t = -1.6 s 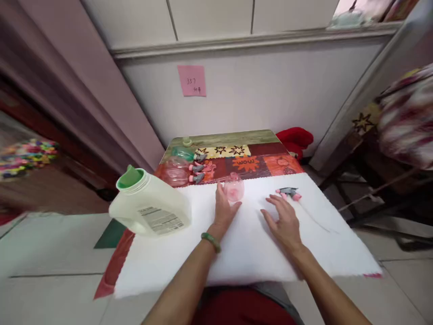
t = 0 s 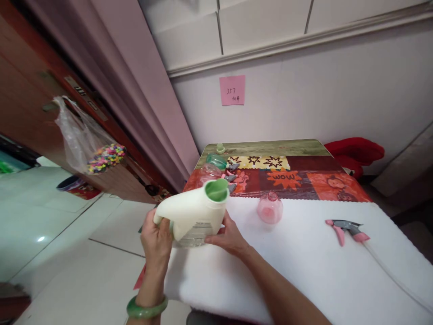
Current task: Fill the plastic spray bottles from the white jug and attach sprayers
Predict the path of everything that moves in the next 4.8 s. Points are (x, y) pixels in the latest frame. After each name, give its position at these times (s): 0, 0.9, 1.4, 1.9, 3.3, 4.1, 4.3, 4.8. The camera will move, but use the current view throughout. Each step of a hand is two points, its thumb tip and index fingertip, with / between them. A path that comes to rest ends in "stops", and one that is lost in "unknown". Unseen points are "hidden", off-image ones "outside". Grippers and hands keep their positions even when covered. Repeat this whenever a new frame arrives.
white jug with green spout: (193, 215) (195, 224) (195, 222) (194, 217) (197, 211) (196, 208) stops
right hand: (204, 244)/(208, 214) (215, 248)/(213, 215) (217, 237)/(213, 217) (224, 227)/(218, 216) (249, 208)/(239, 207) (251, 206)/(243, 208) stops

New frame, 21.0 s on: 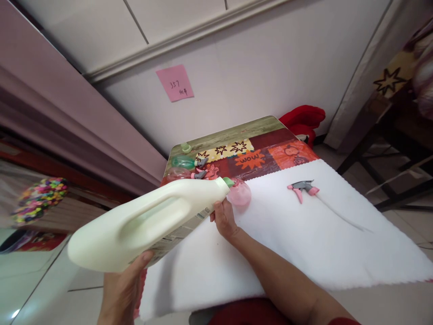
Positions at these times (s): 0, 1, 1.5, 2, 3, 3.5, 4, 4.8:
white jug with green spout: (145, 225) (145, 225) (145, 225) (145, 225) (145, 225) (145, 225) (149, 224) (172, 204)
right hand: (214, 201)/(210, 206) (214, 200)/(210, 206) (215, 200)/(210, 207) (215, 200)/(211, 207) (215, 200)/(211, 206) (215, 200)/(211, 206) (214, 200)/(210, 205) (157, 224)/(170, 182)

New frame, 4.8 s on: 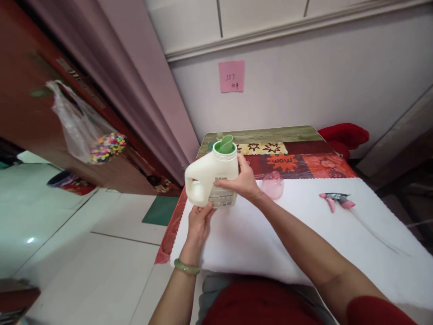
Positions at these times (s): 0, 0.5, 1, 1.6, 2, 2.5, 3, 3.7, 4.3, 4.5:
white jug with green spout: (213, 177) (213, 182) (213, 180) (215, 182) (203, 178) (196, 188) (199, 185) stops
pink translucent spray bottle: (273, 187) (273, 187) (273, 187) (273, 187) (273, 187) (273, 187) (273, 187) (270, 184) (270, 198) (265, 199)
pink and grey sprayer head with tube: (338, 200) (338, 200) (338, 200) (338, 200) (338, 200) (338, 200) (335, 197) (387, 146) (382, 121) (362, 136)
left hand: (212, 203)/(207, 199) (196, 200)/(187, 190) (197, 207)/(192, 203) (203, 184)/(198, 176) (190, 180)/(187, 176) (187, 185)/(183, 181) (195, 202)/(179, 191) (283, 194)/(263, 175) (272, 208)/(263, 192) (257, 202)/(263, 195)
right hand: (214, 184)/(227, 155) (222, 196)/(232, 165) (356, 192)/(356, 191) (327, 199)/(326, 197) (354, 215)/(354, 212) (355, 205)/(354, 205) (350, 198)/(352, 198) (392, 153)/(380, 162) (381, 123)/(362, 127) (357, 140)/(344, 142)

